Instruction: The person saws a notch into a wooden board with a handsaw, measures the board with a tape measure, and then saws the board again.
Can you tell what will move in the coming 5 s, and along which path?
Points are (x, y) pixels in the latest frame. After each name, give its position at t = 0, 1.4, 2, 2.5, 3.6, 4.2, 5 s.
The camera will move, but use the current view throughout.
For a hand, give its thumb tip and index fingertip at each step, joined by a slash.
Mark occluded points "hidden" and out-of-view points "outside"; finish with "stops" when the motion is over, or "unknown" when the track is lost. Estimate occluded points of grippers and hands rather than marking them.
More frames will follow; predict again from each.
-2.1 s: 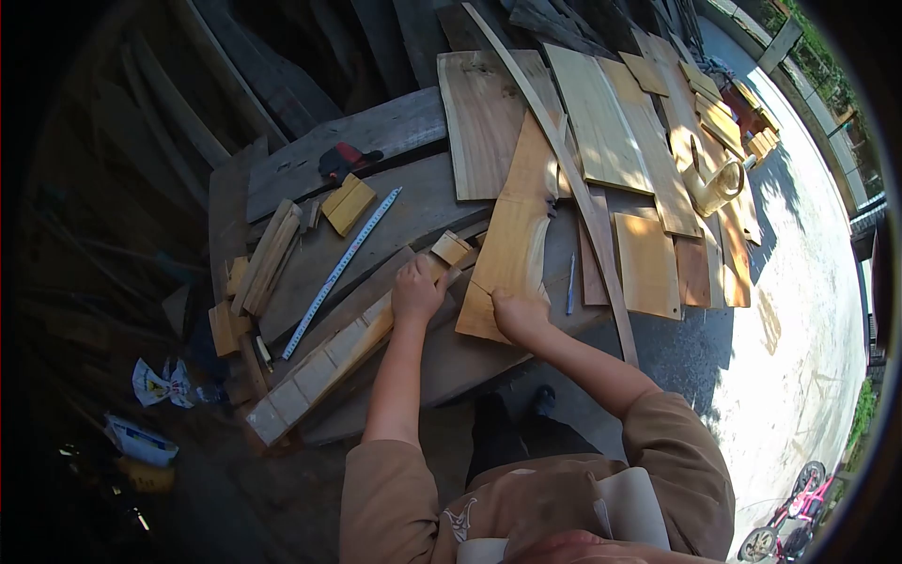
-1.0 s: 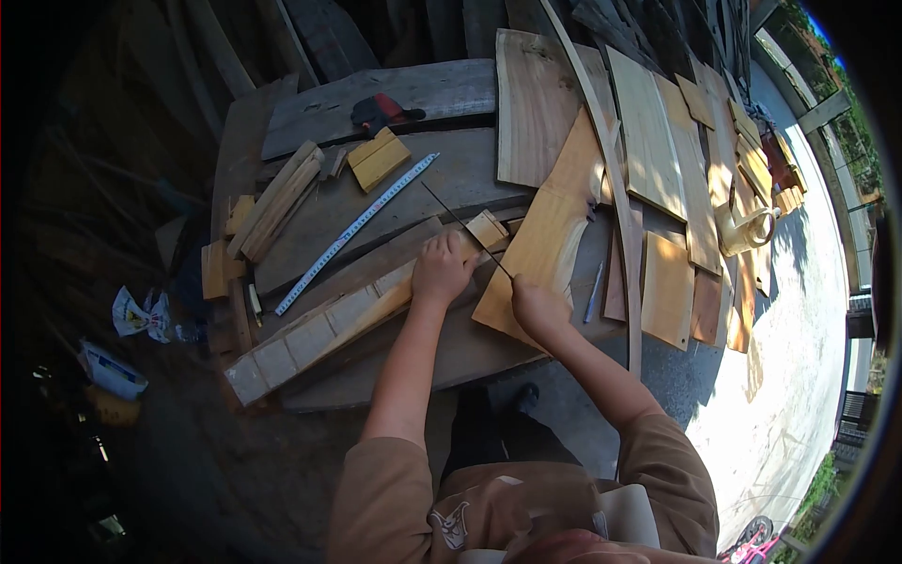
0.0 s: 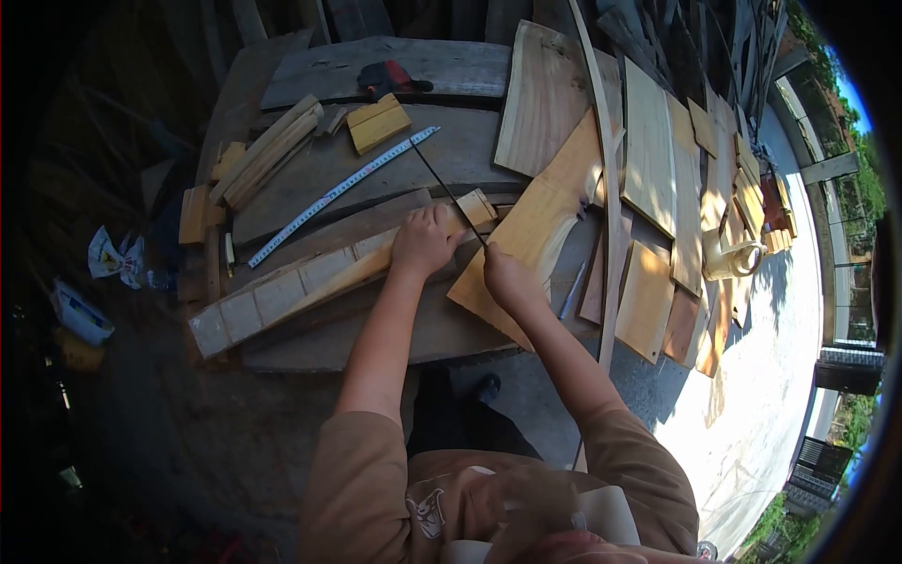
thin dark hand saw blade: (450, 195) (473, 226) (462, 211) (492, 243) (457, 204) (449, 194) (466, 218)
right hand: (489, 257)/(494, 258) (516, 297)/(520, 295) (509, 282)/(509, 279) (533, 306)/(541, 310) (503, 275)/(507, 275) (495, 259)/(497, 261) (512, 290)/(515, 291)

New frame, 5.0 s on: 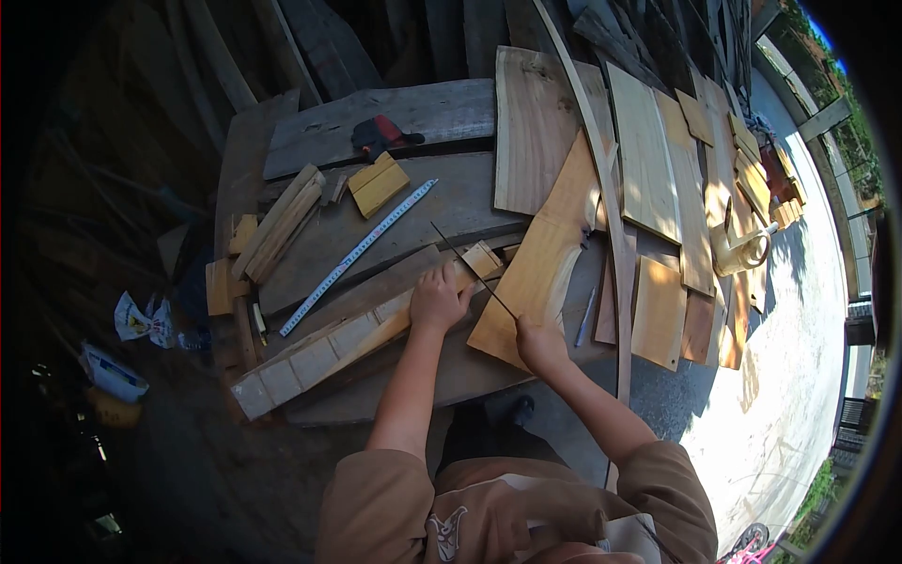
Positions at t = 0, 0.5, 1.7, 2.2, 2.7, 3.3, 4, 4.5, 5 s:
thin dark hand saw blade: (474, 271) (454, 250) (445, 239) (455, 252) (487, 284) (496, 294) (486, 283) (503, 303) (488, 286)
right hand: (524, 332)/(527, 332) (498, 304)/(499, 302) (495, 299)/(496, 298) (507, 313)/(511, 313) (536, 345)/(538, 340) (543, 355)/(544, 353) (528, 343)/(534, 343) (543, 363)/(548, 361) (533, 347)/(537, 345)

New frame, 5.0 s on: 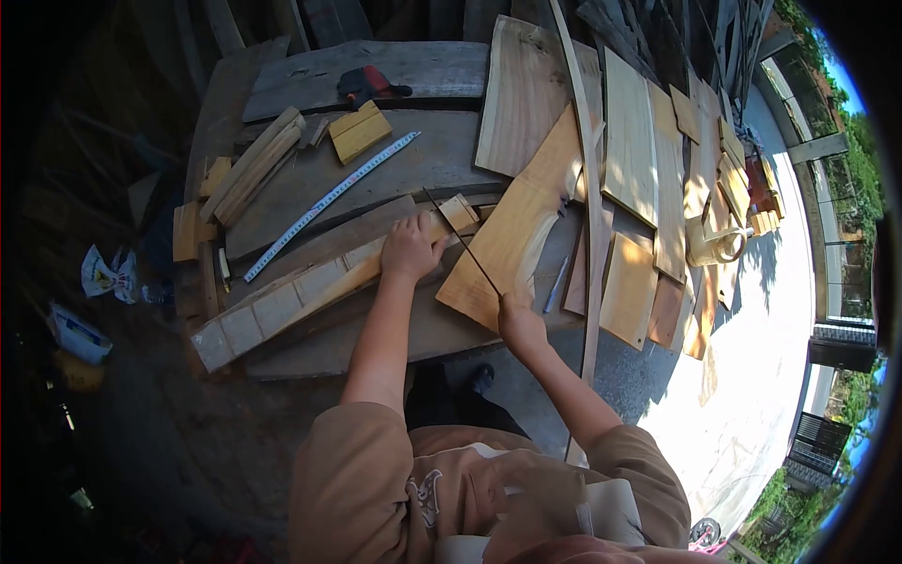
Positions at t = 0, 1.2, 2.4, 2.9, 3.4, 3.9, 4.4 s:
thin dark hand saw blade: (462, 241) (456, 230) (444, 216) (425, 190) (420, 186) (435, 207) (461, 235)
right hand: (503, 307)/(508, 305) (498, 293)/(503, 294) (489, 278)/(493, 280) (472, 258)/(472, 256) (465, 245)/(467, 246) (480, 271)/(484, 270) (508, 298)/(512, 297)

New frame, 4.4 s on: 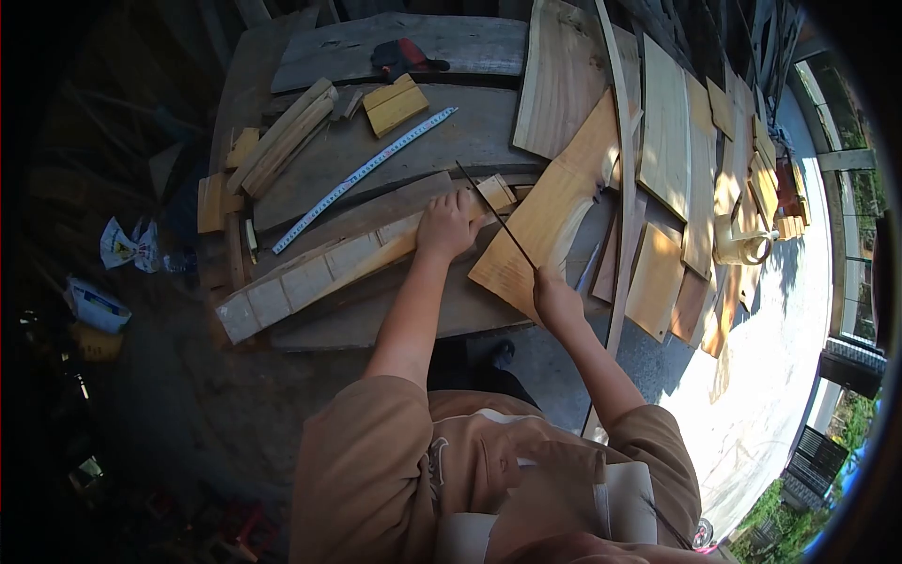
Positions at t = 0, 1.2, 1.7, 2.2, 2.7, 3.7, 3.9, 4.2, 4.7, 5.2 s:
thin dark hand saw blade: (498, 216) (486, 204) (503, 219) (519, 245) (482, 195) (518, 231) (509, 234) (463, 172) (494, 210) (505, 225)
right hand: (540, 282)/(544, 281) (526, 271)/(531, 272) (549, 288)/(549, 286) (566, 311)/(569, 308) (530, 257)/(531, 259) (562, 289)/(567, 290) (545, 298)/(550, 297) (510, 235)/(510, 234) (537, 276)/(539, 274) (542, 286)/(544, 282)

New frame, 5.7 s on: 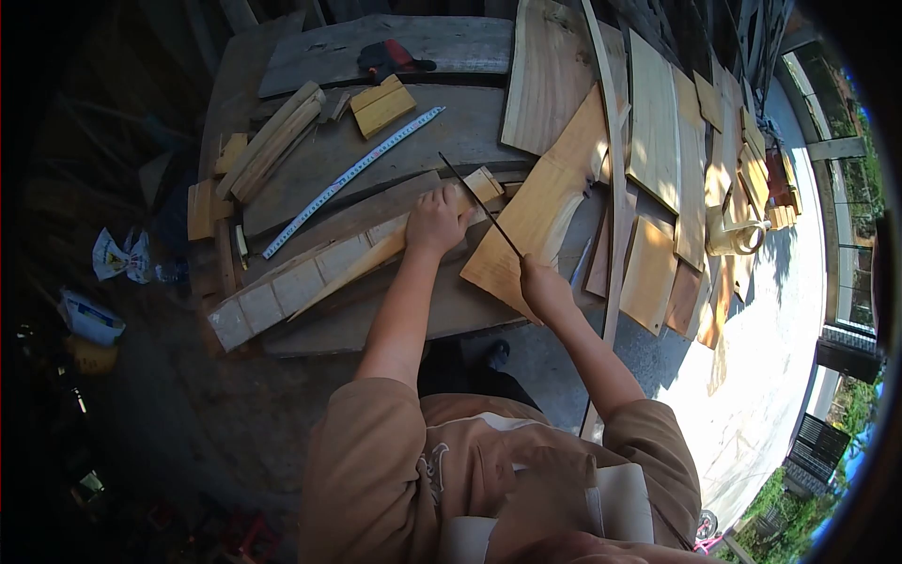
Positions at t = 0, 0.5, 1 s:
thin dark hand saw blade: (481, 204) (459, 179) (452, 169)
right hand: (529, 271)/(530, 268) (510, 242)/(512, 243) (498, 228)/(498, 228)

